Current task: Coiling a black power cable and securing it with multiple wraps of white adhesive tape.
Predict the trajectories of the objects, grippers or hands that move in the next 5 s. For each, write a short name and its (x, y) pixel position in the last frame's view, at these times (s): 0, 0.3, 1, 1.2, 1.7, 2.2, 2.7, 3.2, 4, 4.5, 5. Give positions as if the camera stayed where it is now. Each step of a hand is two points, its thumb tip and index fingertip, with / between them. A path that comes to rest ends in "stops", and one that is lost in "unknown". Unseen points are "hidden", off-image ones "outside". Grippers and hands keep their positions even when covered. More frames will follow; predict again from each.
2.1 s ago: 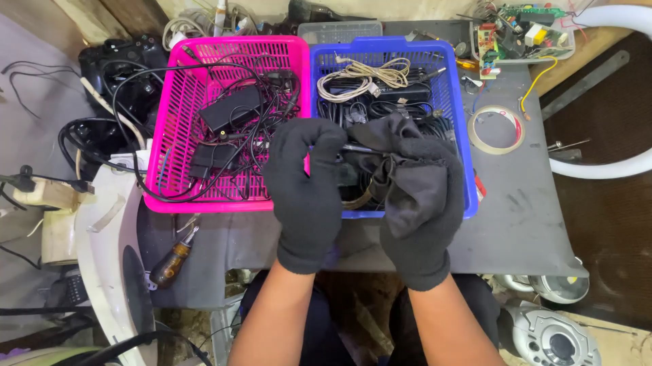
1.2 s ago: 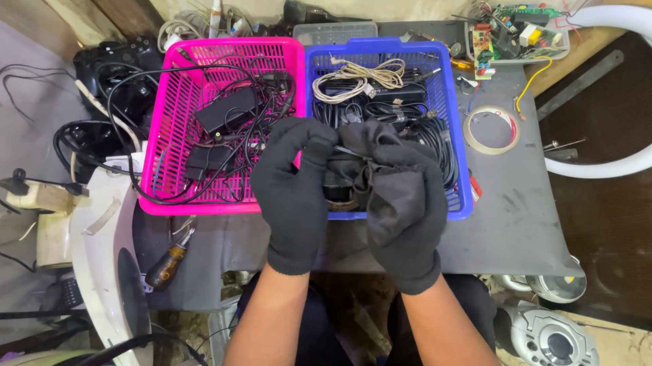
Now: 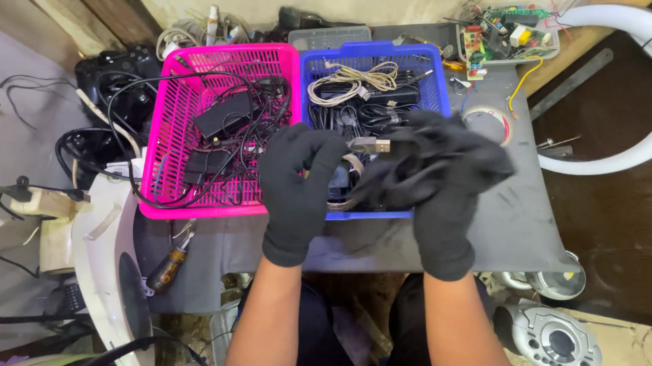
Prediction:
black USB cable: (354, 145) (369, 150) (365, 149) (367, 154) (361, 137) (371, 150) (369, 143) (366, 136) (364, 154) (370, 154) (372, 153)
dark grey cloth: (433, 158) (405, 166) (393, 134) (396, 163) (423, 142) (425, 147) (429, 148) (458, 136) (422, 144) (425, 144) (442, 150)
left hand: (344, 139)/(344, 145) (354, 142)/(357, 152) (352, 141)/(350, 152) (361, 148)/(356, 154) (346, 140)/(347, 137) (372, 152)/(363, 134) (362, 150)/(360, 140) (362, 163)/(361, 169) (369, 162)/(362, 148) (365, 163)/(368, 150) (370, 157)/(364, 146)
right hand: (460, 146)/(449, 131) (379, 146)/(395, 141) (395, 171)/(405, 175) (406, 167)/(416, 172) (390, 156)/(402, 165) (383, 151)/(399, 164) (384, 163)/(405, 146) (462, 134)/(458, 108) (409, 164)/(409, 163) (405, 159)/(418, 147) (450, 162)/(461, 116)

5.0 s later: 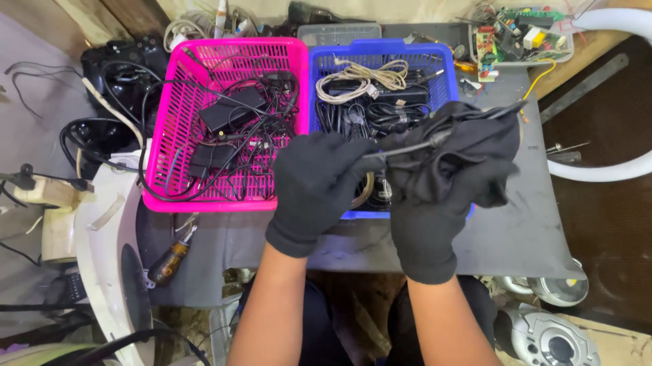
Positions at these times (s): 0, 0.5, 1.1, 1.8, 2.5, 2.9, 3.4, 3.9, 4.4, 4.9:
black USB cable: (382, 154) (380, 141) (380, 150) (374, 143) (368, 136) (439, 118) (442, 127) (442, 119) (442, 133) (426, 131)
dark grey cloth: (453, 153) (412, 135) (423, 156) (438, 160) (468, 150) (403, 128) (407, 134) (411, 136) (404, 140) (387, 140)
left hand: (380, 158)/(374, 147) (374, 151)/(370, 140) (371, 160)/(379, 145) (363, 147)/(366, 132) (339, 143)/(345, 131) (340, 133)/(337, 123) (361, 145)/(358, 135) (362, 147)/(360, 138) (341, 141)/(344, 131) (340, 153)/(337, 146)
right hand: (461, 165)/(474, 118) (400, 156)/(407, 136) (409, 148)/(413, 133) (443, 159)/(465, 139) (459, 143)/(475, 127) (390, 109)/(417, 83) (403, 116)/(427, 93) (409, 119)/(426, 102) (408, 120)/(418, 107) (400, 126)/(404, 115)

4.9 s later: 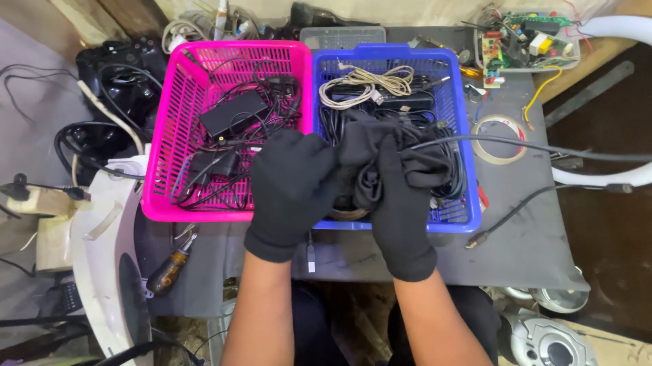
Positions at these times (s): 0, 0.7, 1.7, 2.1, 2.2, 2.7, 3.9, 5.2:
black USB cable: (433, 143) (439, 157) (368, 164) (355, 154) (362, 168) (370, 160) (388, 139) (469, 155)
dark grey cloth: (392, 153) (385, 153) (439, 169) (406, 164) (424, 163) (462, 159) (465, 153) (417, 162)
left hand: (343, 164)/(339, 157) (340, 152)/(340, 144) (347, 167)/(344, 151) (356, 172)/(358, 160) (346, 166)/(348, 154) (145, 141)/(177, 177) (328, 141)/(325, 138) (339, 162)/(335, 148)
right hand: (406, 140)/(410, 127) (421, 154)/(412, 144) (462, 160)/(434, 156) (458, 151)/(424, 152) (477, 156)/(440, 158) (495, 151)/(504, 136) (429, 141)/(509, 128) (389, 160)/(407, 134)

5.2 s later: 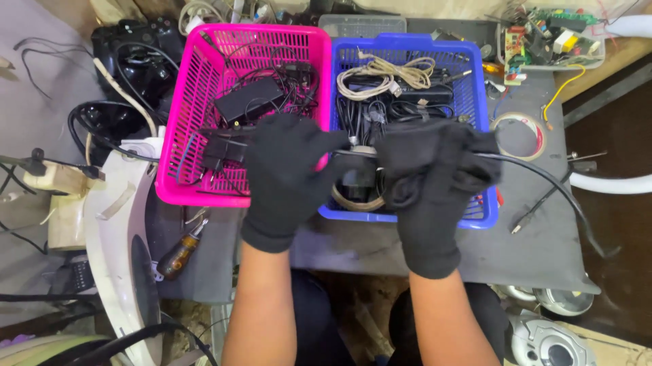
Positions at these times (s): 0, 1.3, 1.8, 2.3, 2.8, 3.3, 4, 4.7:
black USB cable: (489, 156) (513, 167) (537, 165) (519, 157) (523, 166) (537, 174) (562, 137) (535, 223)
dark grey cloth: (433, 161) (444, 163) (471, 161) (432, 164) (449, 164) (452, 166) (433, 165) (441, 197)
left hand: (358, 157)/(354, 142) (335, 158)/(331, 141) (313, 154)/(315, 142) (347, 165)/(359, 154) (364, 170)/(376, 154) (352, 166)/(359, 150) (370, 179)/(370, 191) (451, 196)/(469, 165)
right hand: (404, 157)/(424, 132) (440, 156)/(478, 132) (466, 149)/(500, 130) (425, 158)/(460, 133) (430, 153)/(447, 134) (434, 150)/(436, 145) (444, 144)/(455, 126) (396, 155)/(409, 144)

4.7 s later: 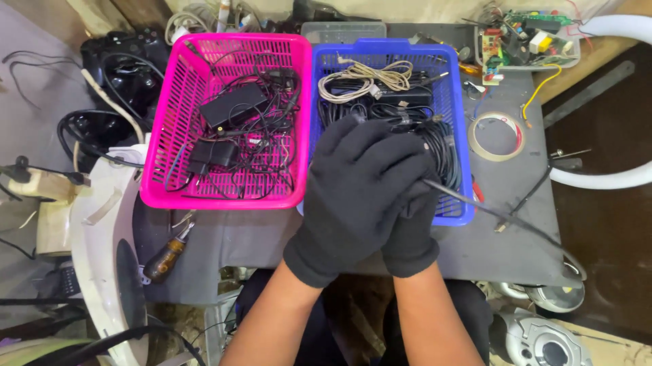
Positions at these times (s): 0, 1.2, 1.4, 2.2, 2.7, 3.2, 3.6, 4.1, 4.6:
black USB cable: (501, 216) (507, 122) (501, 137) (452, 132) (448, 135) (446, 139) (441, 143) (388, 145) (316, 175)
dark grey cloth: (416, 193) (415, 173) (425, 161) (503, 143) (504, 139) (494, 137) (481, 148) stops
left hand: (417, 190)/(434, 160) (389, 118)/(408, 105) (348, 110)/(363, 93) (274, 115)/(280, 103) (278, 116)/(282, 105) (273, 115)/(277, 104) (269, 113)/(276, 104) (258, 103)/(286, 97) (248, 116)/(274, 77)
right hand: (373, 153)/(385, 142) (378, 169)/(388, 149) (405, 161)/(394, 132) (505, 136)/(500, 150) (514, 124)/(510, 134) (487, 133)/(491, 153) (455, 157)/(480, 124) (434, 175)/(398, 188) (346, 169)/(338, 198)

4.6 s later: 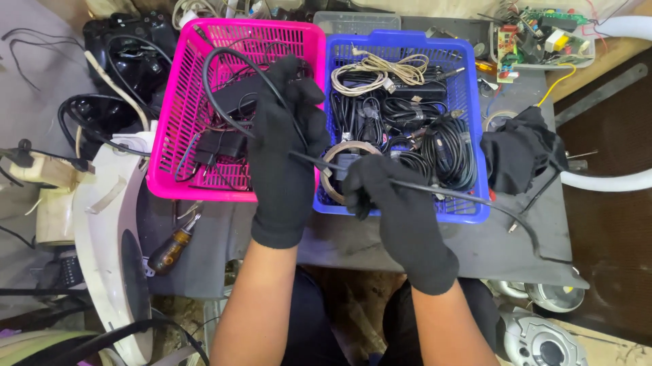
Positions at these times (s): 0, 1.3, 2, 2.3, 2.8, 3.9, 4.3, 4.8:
black USB cable: (336, 168) (328, 190) (441, 140) (431, 103) (401, 96) (364, 114) (349, 106) (347, 126)
left hand: (269, 104)/(294, 64) (165, 101)/(225, 76) (323, 82)/(399, 117) (340, 93)/(387, 131) (326, 92)/(382, 114) (331, 124)/(334, 103) (313, 110)/(322, 98) (308, 107)/(319, 179)
right hand: (367, 162)/(356, 193) (412, 160)/(409, 212) (431, 146)/(405, 152) (425, 114)/(415, 132) (403, 98)/(378, 107) (407, 136)/(418, 90) (362, 147)/(350, 119) (369, 146)/(354, 155)

